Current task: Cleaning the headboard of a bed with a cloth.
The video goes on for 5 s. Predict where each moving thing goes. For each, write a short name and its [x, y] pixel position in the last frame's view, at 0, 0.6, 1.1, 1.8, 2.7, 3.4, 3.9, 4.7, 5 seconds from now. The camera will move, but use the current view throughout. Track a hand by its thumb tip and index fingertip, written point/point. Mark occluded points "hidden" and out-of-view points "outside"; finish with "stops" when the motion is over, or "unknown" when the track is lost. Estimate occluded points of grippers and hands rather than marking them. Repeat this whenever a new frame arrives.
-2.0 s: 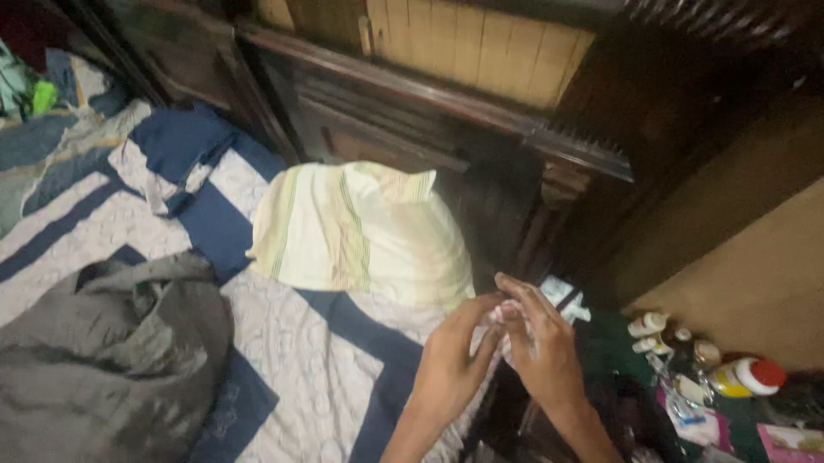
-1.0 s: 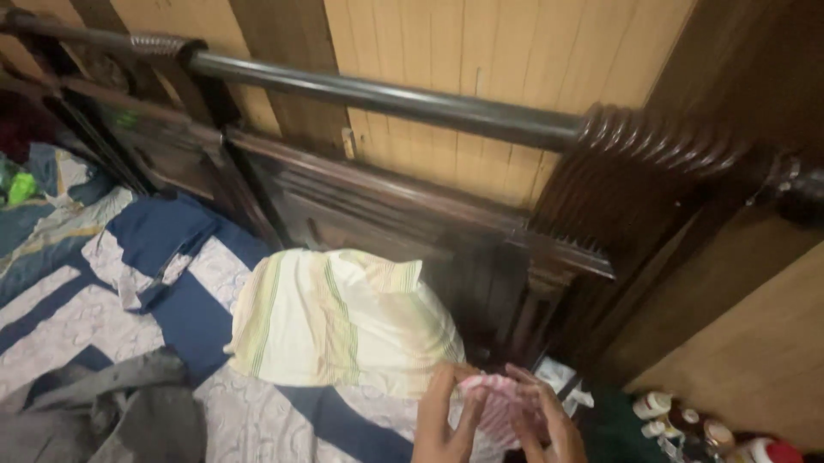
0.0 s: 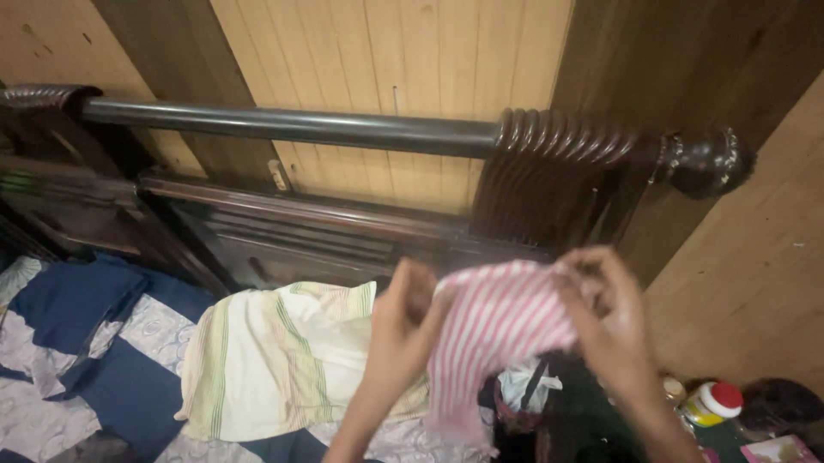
pink and white striped cloth: [496, 324] [549, 162] [534, 186] [518, 183] [533, 181] [524, 179] [524, 169] [529, 183] [519, 184]
left hand: [452, 291]/[434, 291] [517, 100]/[505, 99] [520, 102]/[489, 133] [500, 100]/[474, 133] [491, 100]/[473, 125] [490, 100]/[471, 126] [490, 100]/[478, 122] [486, 101]/[471, 125] [492, 102]/[472, 126]
right hand: [559, 278]/[559, 267] [588, 92]/[608, 77] [541, 107]/[563, 127] [518, 122]/[563, 96] [511, 155]/[559, 102] [514, 130]/[552, 107] [515, 89]/[549, 123] [511, 108]/[543, 94] [526, 102]/[546, 123]

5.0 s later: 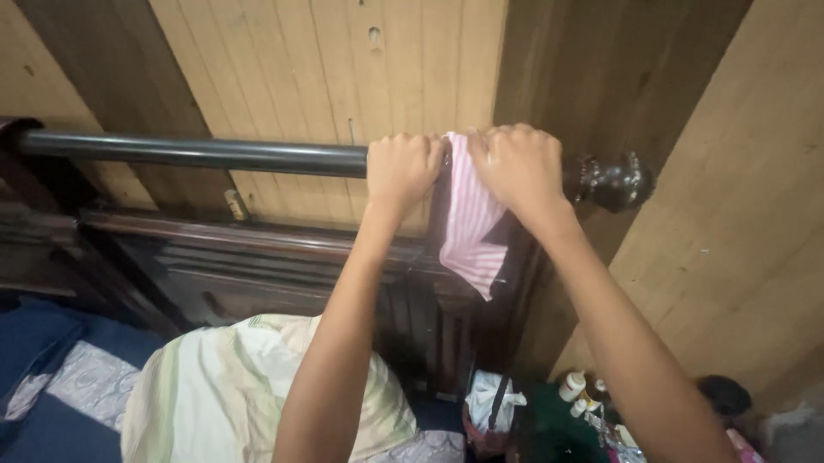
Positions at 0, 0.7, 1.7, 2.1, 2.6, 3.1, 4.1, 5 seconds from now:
pink and white striped cloth: [471, 208] [476, 201] [465, 185] [468, 215] [468, 200] [471, 199] [469, 201] [469, 190]
left hand: [442, 136]/[426, 156] [439, 137]/[423, 160] [434, 130]/[422, 152] [435, 133]/[424, 151] [434, 136]/[424, 142] [438, 135]/[436, 133] stops
right hand: [471, 135]/[491, 153] [454, 127]/[496, 144] [451, 118]/[479, 131] [458, 162]/[484, 136] [460, 122]/[485, 133] [466, 134]/[488, 133] [451, 130]/[475, 142] [460, 116]/[486, 139]

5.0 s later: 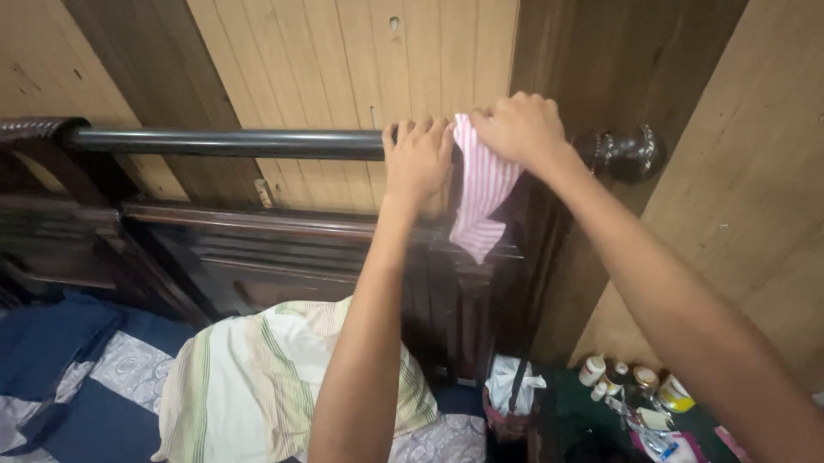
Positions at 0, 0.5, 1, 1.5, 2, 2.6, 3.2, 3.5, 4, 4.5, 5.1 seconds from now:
pink and white striped cloth: [484, 180] [488, 189] [570, 159] [622, 186] [640, 207] [600, 204] [606, 178] [595, 208] [558, 118] [521, 172] [424, 171]
left hand: [450, 131]/[448, 125] [450, 127]/[446, 126] [448, 129]/[444, 126] [447, 130]/[442, 129] [448, 128]/[443, 128] [446, 129]/[440, 132] [446, 131]/[438, 132] [444, 130]/[437, 131] [444, 129]/[438, 128] [362, 174]/[355, 137] [267, 175]/[251, 143]
right hand: [475, 108]/[500, 130] [480, 168]/[490, 125] [596, 92]/[596, 83] [606, 171]/[625, 133] [590, 193]/[610, 140] [605, 136]/[612, 134] [652, 113]/[621, 130] [618, 150]/[621, 124] [542, 56]/[532, 70] [497, 173]/[475, 115] [413, 168]/[411, 134]

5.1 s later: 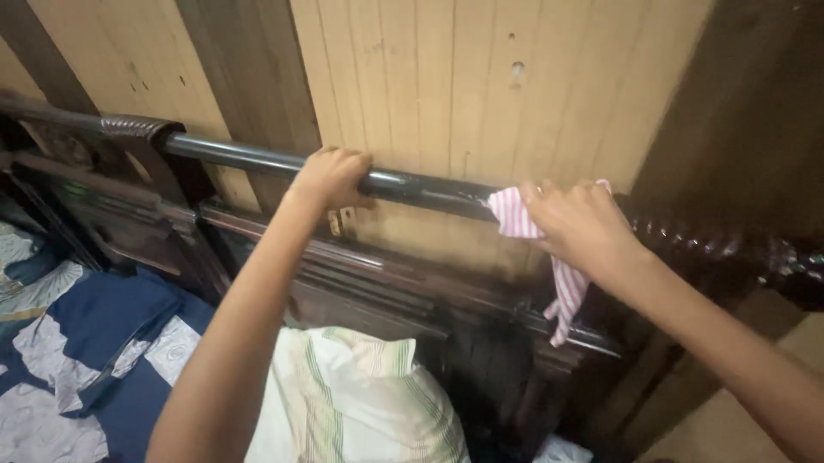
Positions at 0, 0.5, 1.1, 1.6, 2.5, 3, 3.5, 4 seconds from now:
pink and white striped cloth: [547, 238] [494, 235] [422, 207] [541, 232] [415, 233] [336, 215] [271, 202] [225, 193]
left hand: [371, 209]/[362, 175] [359, 197]/[354, 179] [356, 195]/[360, 178] [363, 191]/[368, 173] [352, 199]/[356, 174] [300, 190]/[306, 156] [229, 184]/[231, 138] [176, 153]/[180, 131]
right hand: [534, 232]/[540, 197] [462, 219]/[473, 185] [440, 199]/[427, 171] [579, 234]/[565, 176] [392, 217]/[399, 177] [308, 197]/[317, 163] [249, 161]/[248, 149] [197, 175]/[201, 152]

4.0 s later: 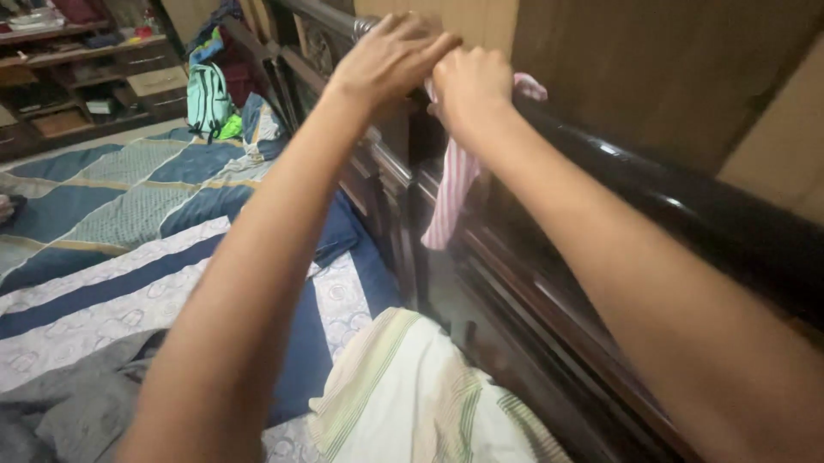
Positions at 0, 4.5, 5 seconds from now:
left hand: [421, 72]/[444, 36] [421, 74]/[433, 22] [413, 95]/[434, 21]

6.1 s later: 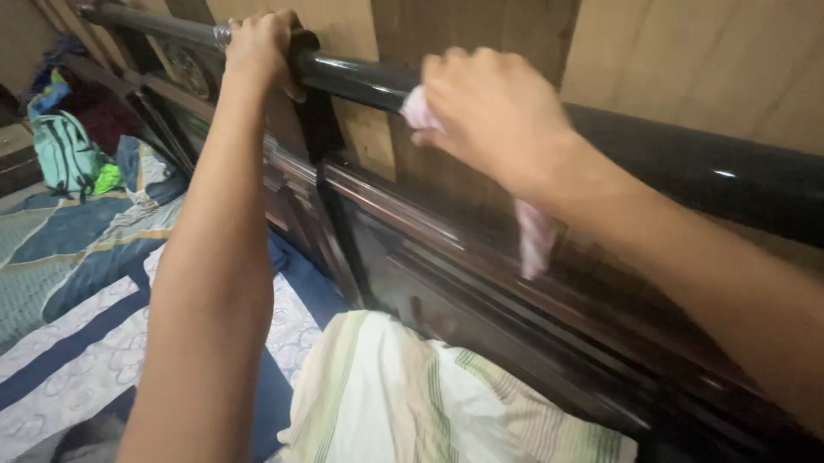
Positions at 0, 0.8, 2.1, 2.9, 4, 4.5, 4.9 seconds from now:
pink and white striped cloth: [483, 154] [349, 135] outside [615, 197] [404, 94] [585, 179] outside
left hand: [296, 95]/[293, 29] [299, 92]/[295, 28] [314, 115]/[311, 45] [303, 112]/[303, 38] [303, 107]/[298, 38] [292, 56]/[295, 19] [295, 82]/[292, 40]
right hand: [426, 144]/[461, 87] [303, 109]/[308, 68] outside [497, 150]/[530, 66] [304, 62]/[331, 59] [535, 143]/[573, 120] outside

